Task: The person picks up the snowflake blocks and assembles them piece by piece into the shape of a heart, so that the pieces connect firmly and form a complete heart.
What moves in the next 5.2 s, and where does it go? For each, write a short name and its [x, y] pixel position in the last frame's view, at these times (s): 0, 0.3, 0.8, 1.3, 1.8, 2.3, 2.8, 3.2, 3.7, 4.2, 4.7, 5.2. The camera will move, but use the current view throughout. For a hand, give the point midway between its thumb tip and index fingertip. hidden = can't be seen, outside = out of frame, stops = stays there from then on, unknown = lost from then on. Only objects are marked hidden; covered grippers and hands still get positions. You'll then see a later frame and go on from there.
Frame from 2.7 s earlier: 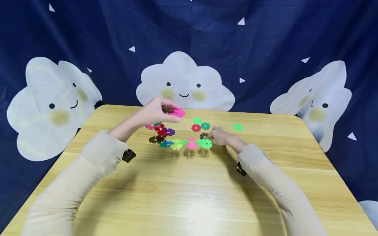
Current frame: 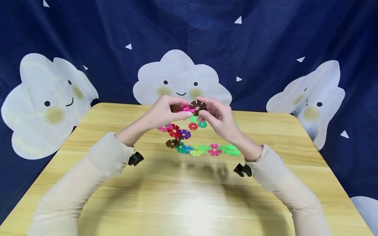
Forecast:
multicolored snowflake block chain: [182, 134] [182, 132] [185, 133] [181, 136] [179, 137] [177, 138] [177, 138] [177, 138] [180, 141] [178, 142] stops
brown snowflake block: [198, 108] [196, 110] [198, 113] [194, 112] [191, 113] [190, 114] [190, 114] [190, 114] [193, 116] [193, 118] [191, 118] [187, 119]
light green snowflake block: [235, 126] [235, 126] [235, 126] [235, 126] [235, 126] [233, 130] [231, 130] [218, 113] [204, 114] [198, 119] [195, 117] [191, 118]
right hand: [197, 105] [198, 107] [200, 109] [219, 106] [231, 130] [230, 132] [230, 130] [217, 115] [208, 114] [204, 117] [201, 115] [198, 115]

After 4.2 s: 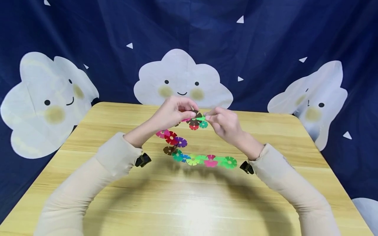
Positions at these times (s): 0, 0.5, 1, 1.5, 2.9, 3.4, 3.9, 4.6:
multicolored snowflake block chain: [179, 142] [179, 144] [178, 142] [175, 144] [164, 145] [164, 146] [165, 144] [167, 141]
brown snowflake block: [195, 118] [193, 118] [188, 119] [182, 116] [171, 116] [171, 118] [172, 119] [174, 115]
light green snowflake block: [201, 119] [197, 117] [189, 119] [183, 121] [177, 117] [176, 119] [177, 120] [177, 117]
teal snowflake block: [203, 125] [203, 125] [203, 125] [203, 125] [202, 129] [202, 133] [205, 135] [204, 113]
left hand: [196, 113] [194, 113] [190, 113] [197, 119] [183, 123] [183, 125] [184, 126] [186, 121]
right hand: [206, 117] [203, 115] [200, 115] [195, 117] [203, 130] [203, 134] [205, 135] [204, 111]

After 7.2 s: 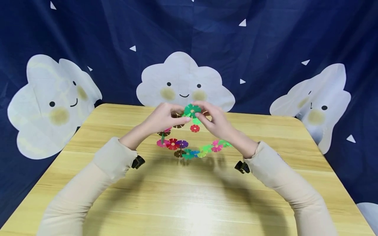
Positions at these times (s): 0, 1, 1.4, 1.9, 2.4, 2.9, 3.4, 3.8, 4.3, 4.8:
multicolored snowflake block chain: [180, 144] [176, 145] [157, 144] [158, 143] [161, 144] [161, 144] [162, 143] [165, 146] [154, 145] [152, 145]
brown snowflake block: [177, 116] [173, 124] [157, 123] [158, 122] [162, 123] [163, 125] [165, 125] [168, 127] hidden hidden
light green snowflake block: [185, 115] [177, 118] [163, 118] [164, 117] [167, 119] [167, 120] [170, 120] [173, 121] [173, 123] hidden
teal snowflake block: [192, 111] [186, 111] [172, 113] [174, 112] [177, 113] [178, 115] [180, 117] [183, 117] [182, 119] [179, 119]
red snowflake block: [195, 128] [195, 128] [195, 128] [195, 132] [196, 137] [196, 138] [198, 112] [193, 114] [188, 120] [185, 119]
left hand: [188, 120] [184, 104] [172, 109] [174, 108] [177, 109] [178, 111] [179, 112] [183, 113] [184, 115] [181, 115]
right hand: [192, 110] [189, 108] [200, 122] [195, 135] [199, 138] [197, 138] [198, 112] [196, 113] [193, 118] [190, 118]

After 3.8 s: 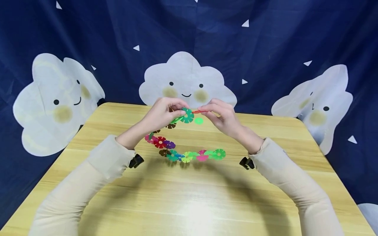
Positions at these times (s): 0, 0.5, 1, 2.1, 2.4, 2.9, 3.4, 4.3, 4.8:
multicolored snowflake block chain: [168, 144] [157, 142] [156, 143] [159, 143] [167, 142] [181, 148] [182, 149] [161, 145] [165, 146]
brown snowflake block: [171, 125] hidden hidden hidden [173, 123] [179, 128] [178, 129] [158, 125] [163, 128]
teal snowflake block: [187, 116] [185, 118] [183, 118] [188, 118] [190, 116] [193, 120] [188, 117] [169, 112] [175, 115]
red snowflake block: [198, 112] [193, 117] [191, 116] [194, 117] [200, 112] [200, 116] [199, 112] [180, 103] [186, 108]
light green snowflake block: [199, 121] [199, 121] [199, 121] [199, 121] [199, 121] [199, 121] [199, 121] [198, 121] [201, 130]
left hand: [187, 111] [187, 113] [184, 114] [190, 113] [191, 111] [193, 113] [200, 115] [180, 107] [187, 112]
right hand: [200, 112] [197, 117] [193, 117] [197, 117] [200, 113] [201, 115] [198, 112] [198, 124] [200, 130]

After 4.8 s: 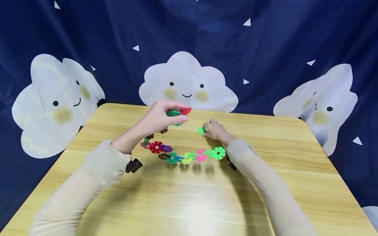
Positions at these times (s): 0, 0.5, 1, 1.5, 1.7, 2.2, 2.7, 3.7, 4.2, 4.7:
multicolored snowflake block chain: [165, 149] [165, 147] [167, 145] [165, 143] [164, 143] [170, 136] [169, 136] [166, 135] [174, 134] [181, 129]
brown snowflake block: [163, 130] hidden hidden hidden hidden hidden hidden hidden [164, 116] [167, 114]
teal snowflake block: [175, 117] [176, 116] [181, 115] [182, 115] [183, 114] [187, 110] [184, 111] [183, 109] [171, 98] [169, 96]
red snowflake block: [186, 111] [188, 114] [193, 115] [193, 114] [194, 115] [197, 109] [193, 110] [192, 107] [178, 89] [174, 84]
light green snowflake block: [202, 131] [204, 118] [211, 106] [207, 109] [207, 110] [208, 107] [203, 106] [201, 103] [183, 82] [177, 74]
left hand: [187, 114] [189, 117] [195, 117] [196, 118] [197, 118] [202, 111] [199, 110] [197, 107] [181, 91] [175, 83]
right hand: [201, 131] [203, 117] [212, 104] [208, 108] [208, 109] [208, 105] [204, 104] [202, 99] [232, 91] [223, 98]

